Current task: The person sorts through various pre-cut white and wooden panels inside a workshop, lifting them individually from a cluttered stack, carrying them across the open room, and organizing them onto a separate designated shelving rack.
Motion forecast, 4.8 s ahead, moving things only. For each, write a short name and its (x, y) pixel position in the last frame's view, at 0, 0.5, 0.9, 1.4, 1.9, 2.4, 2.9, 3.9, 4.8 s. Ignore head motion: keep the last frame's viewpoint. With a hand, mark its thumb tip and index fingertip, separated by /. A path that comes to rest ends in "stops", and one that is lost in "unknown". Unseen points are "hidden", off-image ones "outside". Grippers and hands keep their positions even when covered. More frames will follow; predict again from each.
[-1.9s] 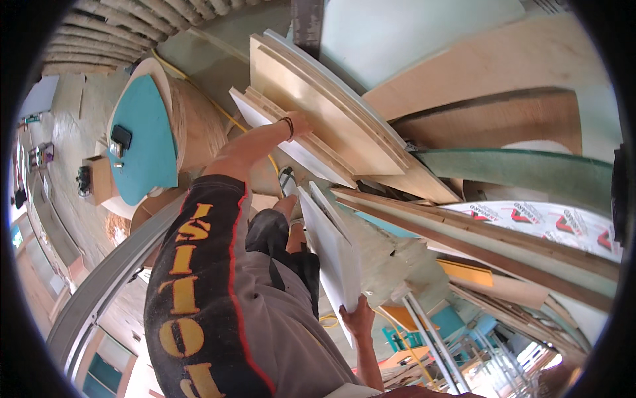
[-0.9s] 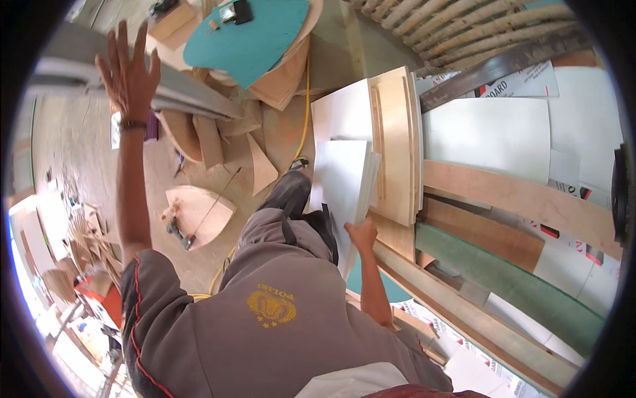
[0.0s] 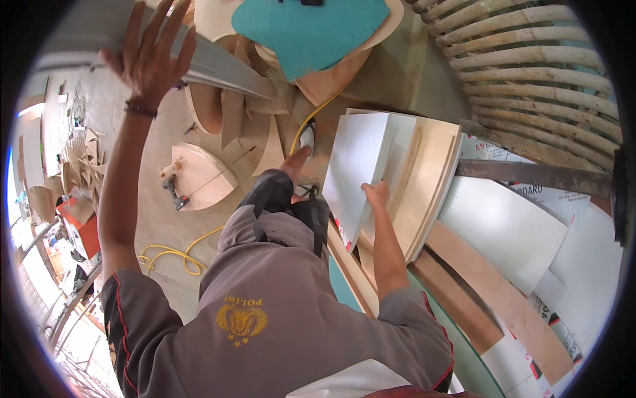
bunch of large white panels: (358, 171) (355, 155) (361, 155) (359, 152) (359, 152) hidden hidden hidden hidden
left hand: (190, 27)/(184, 1) (187, 35)/(180, 15) (194, 31)/(191, 4) (245, 201)/(236, 180) (239, 273)/(240, 270) (235, 318)/(236, 317) (236, 312)/(239, 309) (161, 337)/(167, 336) (141, 329)/(144, 329)
right hand: (363, 186)/(373, 188) (360, 171)/(371, 173) (374, 176)/(385, 175) (331, 226)/(334, 227) (344, 227)/(349, 221) (188, 235)/(190, 233) (180, 249)/(182, 247) (132, 301)/(133, 300) (111, 317)/(111, 315)

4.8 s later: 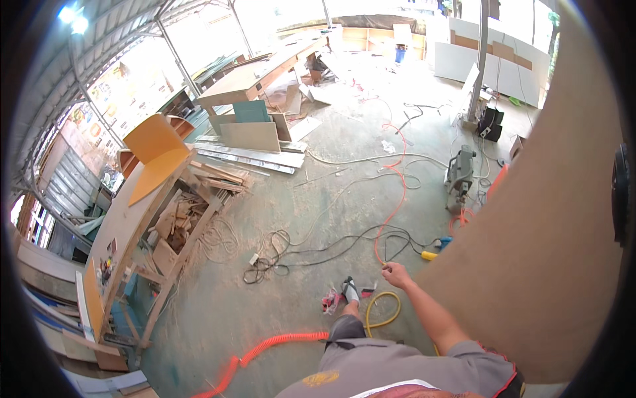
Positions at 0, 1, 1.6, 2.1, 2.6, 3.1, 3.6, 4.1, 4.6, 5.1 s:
white rectangular panel: hidden (316, 95) (316, 95) (316, 95) (316, 95) (315, 95) (319, 79) (330, 61) (344, 53) (353, 40)
small plywood panel: hidden hidden (289, 111) (289, 111) (289, 111) (288, 111) (285, 109) (293, 108) (317, 88) (338, 68)
left hand: (321, 363)/(318, 366) (314, 163)/(313, 169) (317, 92)/(315, 96) (308, 87)/(307, 90) (293, 94)/(292, 97) (292, 89)/(292, 87) (287, 85)/(286, 85) (296, 83)/(295, 85) (313, 66)/(312, 67) (331, 49)/(331, 50)
right hand: (385, 274)/(386, 274) (366, 114)/(367, 118) (366, 105)/(367, 108) (354, 84)/(354, 86) (329, 85)/(330, 87) (320, 102)/(319, 108) (322, 84)/(322, 86) (333, 66)/(335, 69) (350, 59)/(353, 60) (359, 45)/(362, 46)

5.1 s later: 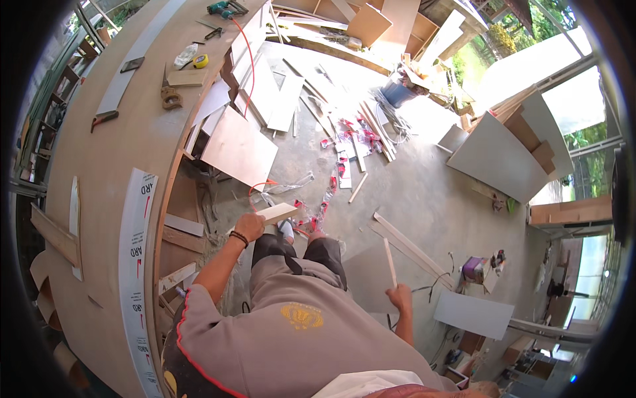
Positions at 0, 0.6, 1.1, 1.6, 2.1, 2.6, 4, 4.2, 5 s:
white rectangular panel: (376, 272) (346, 104) (301, 102) (290, 127) (292, 129) (295, 126) hidden hidden hidden
small plywood panel: (273, 214) (290, 162) (304, 151) (314, 152) (338, 152) (347, 156) hidden hidden hidden
wide plywood panel with white face: (240, 148) (240, 148) (240, 148) (240, 148) (240, 148) (246, 142) (298, 126) stops
bunch of plywood panels with white faces: (263, 92) (263, 92) (263, 92) (263, 92) (263, 92) (263, 92) (263, 92) (260, 89) (287, 95)
left hand: (261, 217)/(260, 215) (295, 145)/(295, 145) (311, 131)/(308, 131) (312, 125)/(307, 121) (244, 140)/(229, 138) (234, 146)/(227, 146) (317, 129)/(307, 130) (324, 127)/(310, 125) (318, 135)/(313, 127)
right hand: (388, 283)/(392, 282) (367, 109)/(364, 107) (321, 92)/(317, 93) (309, 112)/(302, 114) (315, 122)/(309, 122) (311, 122)/(309, 121) (262, 66)/(256, 62) (252, 70)/(243, 68) (290, 81)/(284, 83)

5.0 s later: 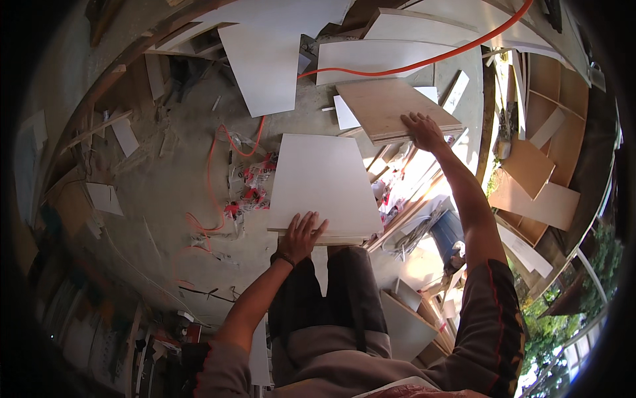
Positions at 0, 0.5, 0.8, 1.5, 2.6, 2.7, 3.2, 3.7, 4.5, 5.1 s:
wide plywood panel with white face: (322, 186) (321, 192) (324, 211) stops
bunch of plywood panels with white faces: (396, 109) (382, 129) (346, 151) (330, 149) (333, 152) (334, 153) (335, 150) (338, 151) (327, 149) (323, 145)
glossy white-faced panel: (422, 28) (422, 28) (422, 28) (422, 28) (472, 116) (487, 123) (559, 195) (473, 167) (325, 164) (306, 160)
left hand: (315, 233)/(325, 220) (328, 243)/(325, 212) (319, 171)/(317, 169) (315, 147)/(315, 153) (317, 153)/(316, 157) (318, 154)/(317, 158) (317, 151)/(317, 153) (319, 148)/(316, 149) (305, 156)/(310, 157) (317, 155)/(324, 162)
right hand: (413, 128)/(407, 118) (392, 147)/(389, 140) (345, 169)/(347, 161) (425, 47)/(434, 21) (524, 153)/(527, 146) (536, 165)/(541, 158) (590, 279)/(605, 264) (533, 210)/(544, 196) (353, 169)/(357, 168) (335, 174)/(332, 156)

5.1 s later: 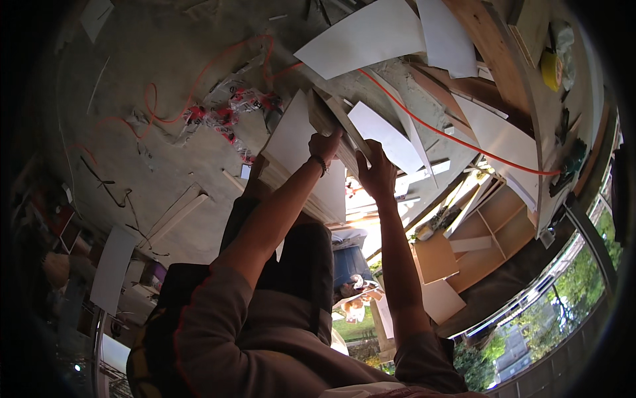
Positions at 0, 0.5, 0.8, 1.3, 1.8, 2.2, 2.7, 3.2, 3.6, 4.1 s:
wide plywood panel with white face: (298, 154) (298, 154) (298, 154) (305, 154) (309, 150) (304, 142) (214, 134) (144, 186) (148, 217) (100, 197)
bunch of plywood panels with white faces: (330, 124) (314, 126) (309, 130) (335, 128) (344, 133) (386, 199) (362, 255) (204, 186) (78, 122) hidden
glossy white-faced panel: (350, 127) (340, 124) (329, 123) (345, 124) hidden hidden hidden hidden hidden hidden
left hand: (340, 129)/(336, 139) (339, 150)/(333, 152) (333, 157)/(325, 159) (316, 202)/(323, 176) (309, 183)/(314, 172) (305, 168)/(304, 164) (182, 210)/(168, 192) (131, 237)/(126, 235) (121, 248)/(119, 249) (69, 232)/(74, 233)
right hand: (360, 156)/(368, 141) (346, 177)/(360, 141) (336, 179)/(345, 149) (352, 162)/(362, 146) (362, 167)/(371, 154) (386, 248)/(409, 234) (368, 282)/(395, 270) (235, 233)/(243, 202) (81, 124)/(73, 95) unknown

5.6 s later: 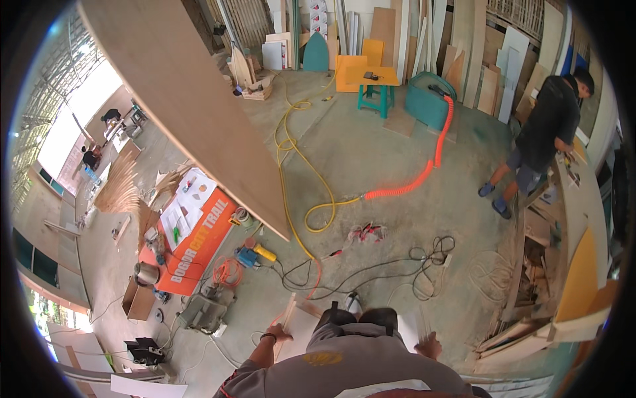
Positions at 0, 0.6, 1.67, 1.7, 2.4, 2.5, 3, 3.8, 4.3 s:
wide plywood panel with white face: (298, 326) (301, 196) (278, 91) (278, 90) (270, 69) (270, 65) (268, 50) stops
bunch of plywood panels with white faces: (412, 326) (391, 178) (324, 76) (323, 75) (304, 52) (303, 49) (290, 44) (268, 49) (267, 48)
left hand: (293, 340)/(281, 329) (296, 206)/(282, 202) (276, 92)/(269, 96) (275, 90)/(268, 94) (269, 68)/(264, 72) (269, 65)/(264, 67) (267, 48)/(264, 50) (272, 39)/(269, 41) (274, 38)/(270, 39)
right hand: (420, 346)/(432, 336) (398, 189)/(404, 179) (328, 78)/(333, 76) (326, 77)/(331, 74) (306, 51)/(310, 48) (305, 48)/(309, 46) (292, 43)/(293, 41) (268, 48)/(270, 47) (269, 46)/(271, 45)

